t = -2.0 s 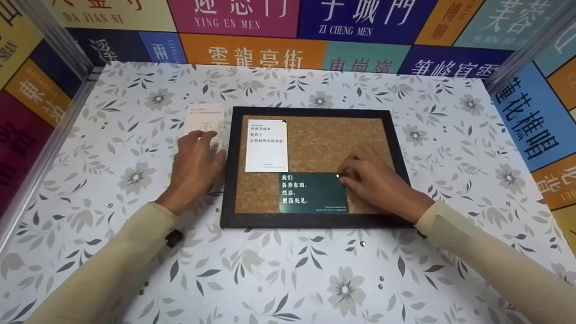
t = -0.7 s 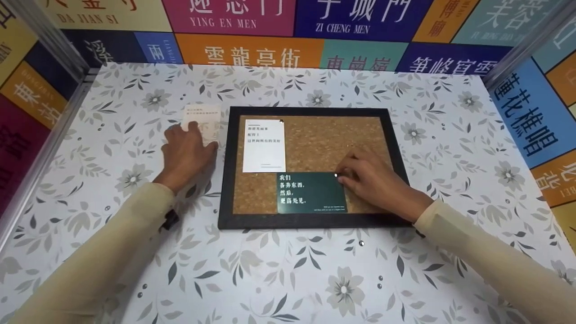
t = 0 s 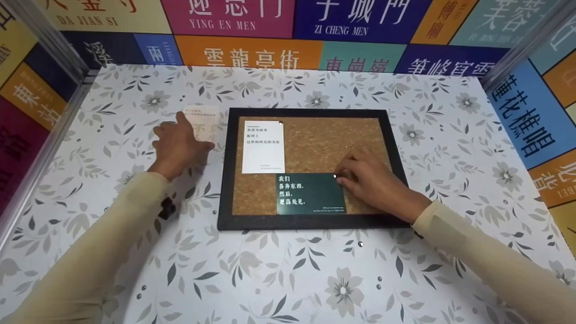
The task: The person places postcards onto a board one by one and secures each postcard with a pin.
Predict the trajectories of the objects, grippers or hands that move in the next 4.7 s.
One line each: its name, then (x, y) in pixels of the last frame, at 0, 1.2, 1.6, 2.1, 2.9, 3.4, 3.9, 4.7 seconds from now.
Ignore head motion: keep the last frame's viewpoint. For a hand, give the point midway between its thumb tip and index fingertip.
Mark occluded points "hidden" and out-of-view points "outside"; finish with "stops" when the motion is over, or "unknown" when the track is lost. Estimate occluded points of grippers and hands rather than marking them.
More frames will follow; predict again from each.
beige postcard: (200, 129) (199, 134) (199, 132) (206, 117) (248, 121) (268, 128) (287, 136) (306, 139)
left hand: (202, 127) (186, 134) (187, 126) (193, 114) (239, 119) (258, 127) (278, 133) (298, 136)

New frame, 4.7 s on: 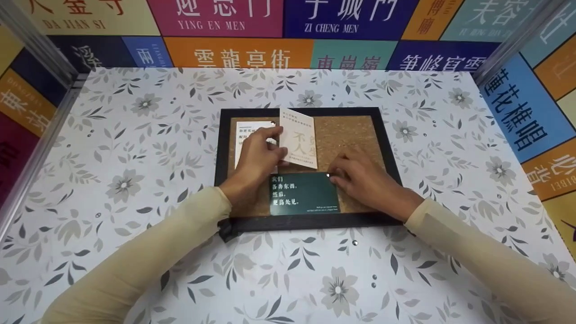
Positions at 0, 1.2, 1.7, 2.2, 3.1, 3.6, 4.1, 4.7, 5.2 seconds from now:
left hand: (290, 136) (302, 144) (298, 151) (296, 152) (294, 147) (296, 161) stops
right hand: (335, 173) (335, 173) (336, 173) (335, 173) (335, 172) (334, 172) (336, 174) (341, 196) (344, 207)

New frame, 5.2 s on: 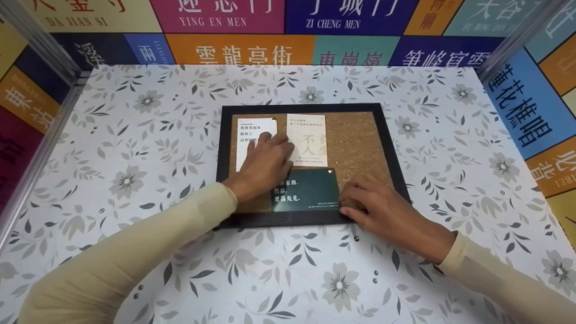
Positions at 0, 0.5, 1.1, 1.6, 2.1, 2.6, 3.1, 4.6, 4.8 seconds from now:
right hand: (346, 203) (355, 230) (362, 242) (363, 242) (362, 236) (361, 232) (358, 230) (355, 233) (355, 227)

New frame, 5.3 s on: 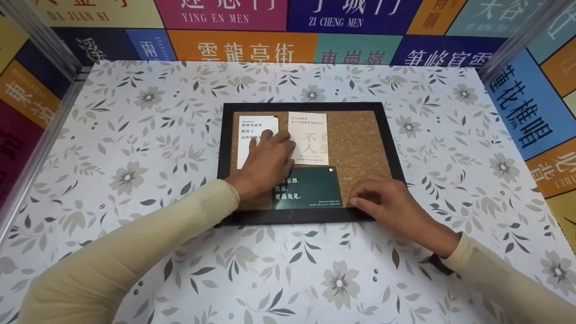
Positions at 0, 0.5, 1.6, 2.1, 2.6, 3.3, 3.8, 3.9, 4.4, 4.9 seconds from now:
small metal pin: (349, 202) (347, 180) (342, 140) (339, 134) (336, 130) (334, 123) (328, 119) (327, 119) (324, 115) (323, 116)
right hand: (354, 198) (352, 176) (349, 137) (348, 130) (345, 126) (342, 120) (336, 115) (334, 114) (331, 111) (328, 112)

